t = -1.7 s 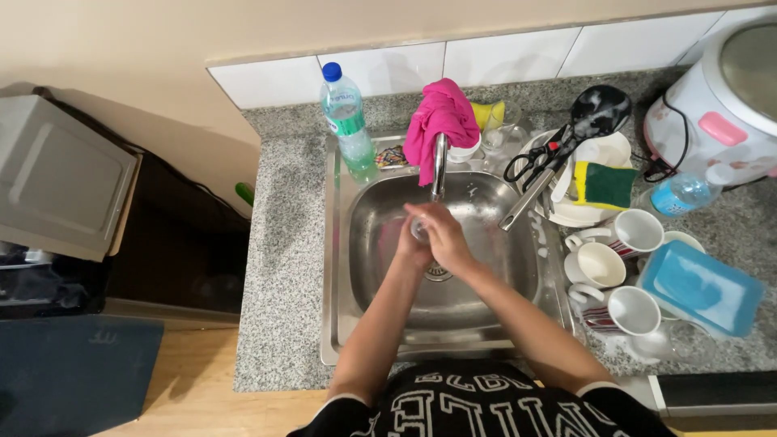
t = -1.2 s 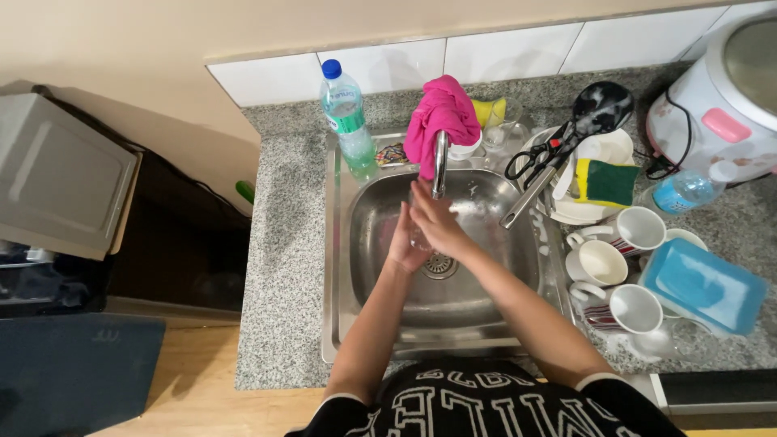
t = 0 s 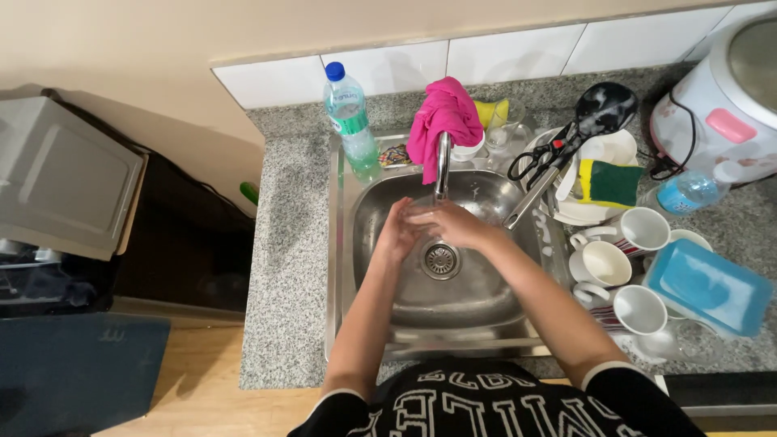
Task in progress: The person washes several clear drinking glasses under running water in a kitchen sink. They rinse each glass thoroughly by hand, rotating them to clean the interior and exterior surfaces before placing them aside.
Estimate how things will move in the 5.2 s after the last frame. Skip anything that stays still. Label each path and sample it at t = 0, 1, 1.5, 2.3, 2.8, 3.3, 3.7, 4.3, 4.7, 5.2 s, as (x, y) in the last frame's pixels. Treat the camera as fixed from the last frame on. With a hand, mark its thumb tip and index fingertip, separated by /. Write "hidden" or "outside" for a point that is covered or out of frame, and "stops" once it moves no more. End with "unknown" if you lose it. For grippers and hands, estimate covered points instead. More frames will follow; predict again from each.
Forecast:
clear drinking glass: (421, 220) (443, 217) (431, 216) (423, 216) (428, 220) (427, 208) (424, 219) (422, 223) (427, 227) (432, 218)
left hand: (404, 199)/(410, 198) (458, 221)/(438, 190) (439, 197)/(432, 193) (424, 197)/(428, 206) (414, 190)/(434, 196) (406, 184)/(434, 193) (407, 201)/(417, 198) (400, 199)/(424, 222) (410, 206)/(418, 216) (423, 205)/(422, 200)
right hand: (426, 234)/(407, 220) (461, 197)/(452, 214) (438, 195)/(428, 189) (410, 220)/(421, 185) (420, 219)/(423, 188) (424, 236)/(418, 219) (419, 223)/(418, 215) (424, 238)/(414, 217) (422, 218)/(428, 226) (427, 201)/(419, 181)

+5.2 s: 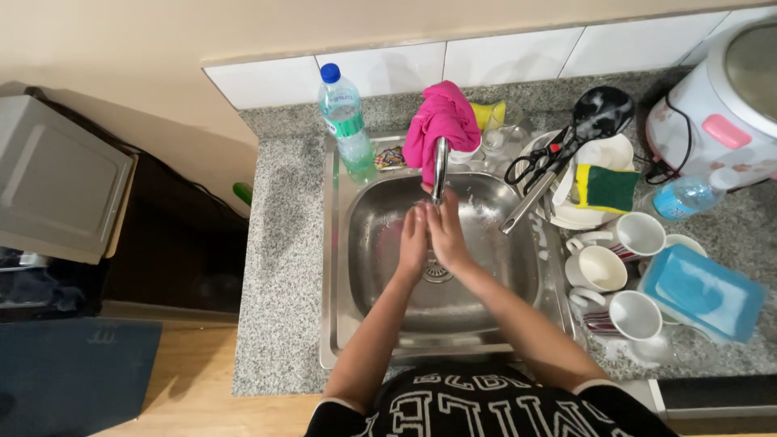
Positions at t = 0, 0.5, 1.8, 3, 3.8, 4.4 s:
left hand: (421, 208)/(419, 203) (450, 226)/(425, 196) (411, 201)/(430, 202) (403, 202)/(409, 198) (406, 191)/(426, 217) (421, 206)/(437, 218)
right hand: (425, 205)/(417, 184) (437, 213)/(425, 221) (414, 220)/(403, 213) (413, 228)/(415, 220) (431, 240)/(423, 227) (418, 215)/(435, 224)

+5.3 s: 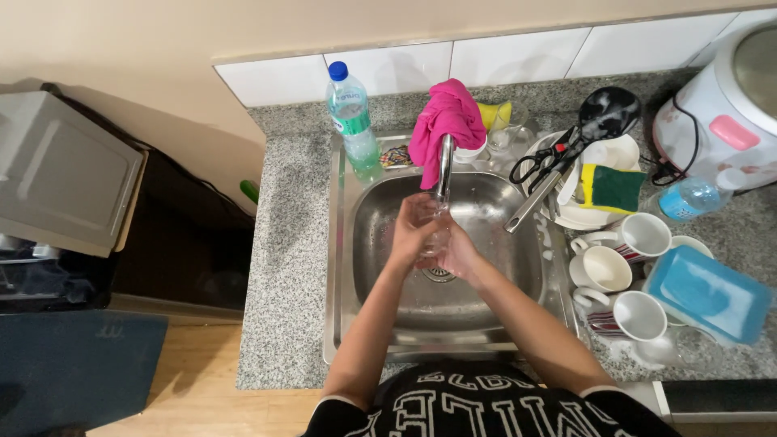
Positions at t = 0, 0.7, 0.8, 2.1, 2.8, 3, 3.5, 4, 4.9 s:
left hand: (450, 222)/(428, 195) (414, 215)/(427, 223) (422, 220)/(431, 227) (458, 226)/(441, 189) (403, 216)/(422, 216) (417, 226)/(433, 228) (412, 214)/(433, 229) (408, 202)/(436, 214) (411, 220)/(422, 220)
right hand: (442, 205)/(417, 225) (410, 224)/(414, 203) (417, 211)/(414, 202) (462, 204)/(433, 231) (408, 220)/(419, 200) (398, 231)/(412, 195) (438, 191)/(424, 188) (424, 230)/(423, 203) (415, 236)/(433, 200)

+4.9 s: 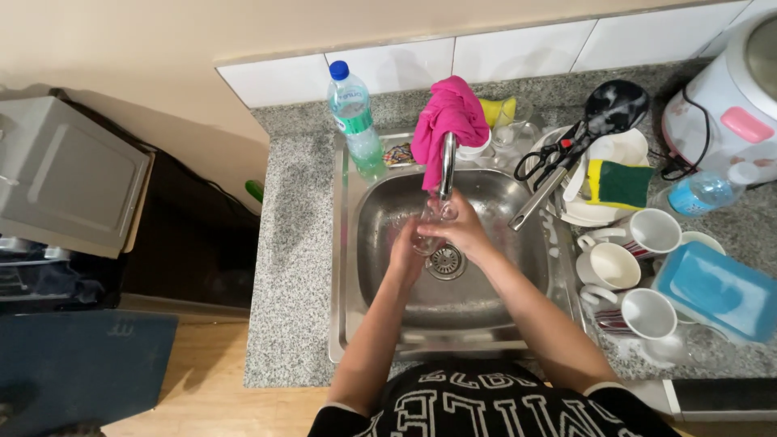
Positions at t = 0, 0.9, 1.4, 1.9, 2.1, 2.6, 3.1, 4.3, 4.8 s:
clear drinking glass: (433, 226) (446, 246) (423, 238) (349, 246) (316, 246) (297, 245) (302, 238) stops
clear drinking glass: (516, 140) (516, 140) (516, 140) (516, 140) hidden hidden hidden (505, 123) (507, 126)
left hand: (413, 216)/(425, 216) (432, 218)/(449, 229) (427, 233)/(428, 236) (367, 262)/(344, 232) (338, 265)/(315, 230) (314, 264)/(298, 227) (335, 264)/(314, 226) (504, 132)/(491, 105) (507, 129)/(503, 94)
right hand: (417, 233)/(434, 196) (433, 194)/(438, 226) (414, 203)/(414, 207) (340, 268)/(343, 225) (298, 268)/(307, 229) (283, 263)/(299, 220) (363, 255)/(372, 235) (506, 125)/(523, 87) (503, 126)/(523, 95)

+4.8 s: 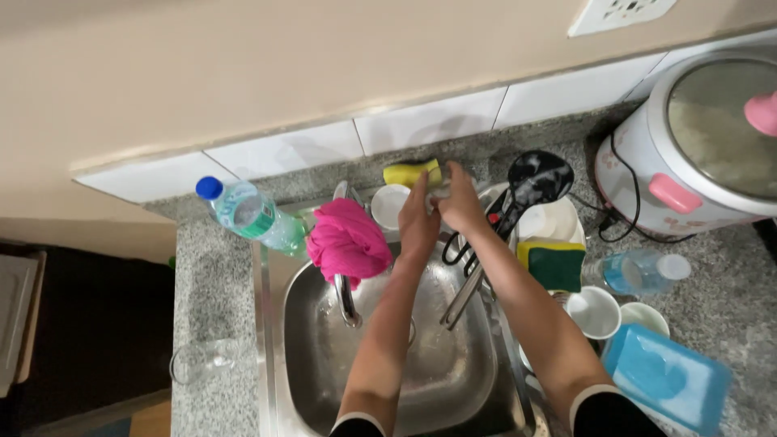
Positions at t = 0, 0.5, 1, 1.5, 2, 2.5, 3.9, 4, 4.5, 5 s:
clear drinking glass: (436, 197) (444, 241) (377, 310) (368, 314) (367, 305) (395, 304) (375, 304) (378, 302) (373, 307) (369, 309)
left hand: (434, 205)/(424, 170) (454, 263)/(422, 224) (396, 327)/(355, 295) (374, 330)/(360, 298) (350, 315)/(339, 291) (409, 331)/(388, 292) (345, 294)/(360, 293) (354, 293)/(369, 296) (352, 295)/(354, 284) (340, 290)/(346, 276)
right hand: (430, 201)/(448, 165) (429, 265)/(449, 206) (363, 335)/(369, 291) (369, 325)/(367, 319) (372, 319)/(375, 302) (414, 288)/(395, 294) (346, 324)/(375, 290) (338, 332)/(366, 293) (363, 326)/(363, 318) (344, 351)/(340, 310)

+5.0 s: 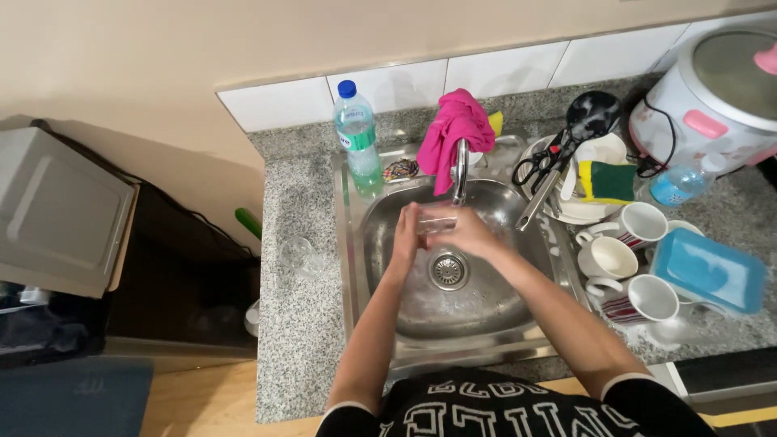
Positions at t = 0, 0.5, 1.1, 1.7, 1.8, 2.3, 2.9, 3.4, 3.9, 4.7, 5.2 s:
clear drinking glass: (436, 223) (429, 229) (432, 233) (435, 227) (437, 225) (440, 231) (446, 224) (440, 229) (441, 228) (438, 221) (453, 226)
left hand: (415, 201)/(411, 202) (408, 206)/(412, 216) (415, 205)/(417, 213) (456, 251)/(446, 225) (457, 250)/(447, 224) (433, 210)/(452, 223) (455, 222)/(437, 200) (427, 225)/(445, 233) (424, 214)/(441, 232) (424, 204)/(432, 203) (472, 237)/(449, 202)
right hand: (424, 244)/(421, 211) (433, 249)/(416, 229) (431, 237)/(428, 228) (431, 204)/(428, 204) (412, 231)/(436, 195) (450, 203)/(442, 186) (457, 208)/(456, 210) (419, 216)/(425, 198) (440, 202)/(435, 201) (431, 222)/(424, 206) (455, 225)/(437, 243)

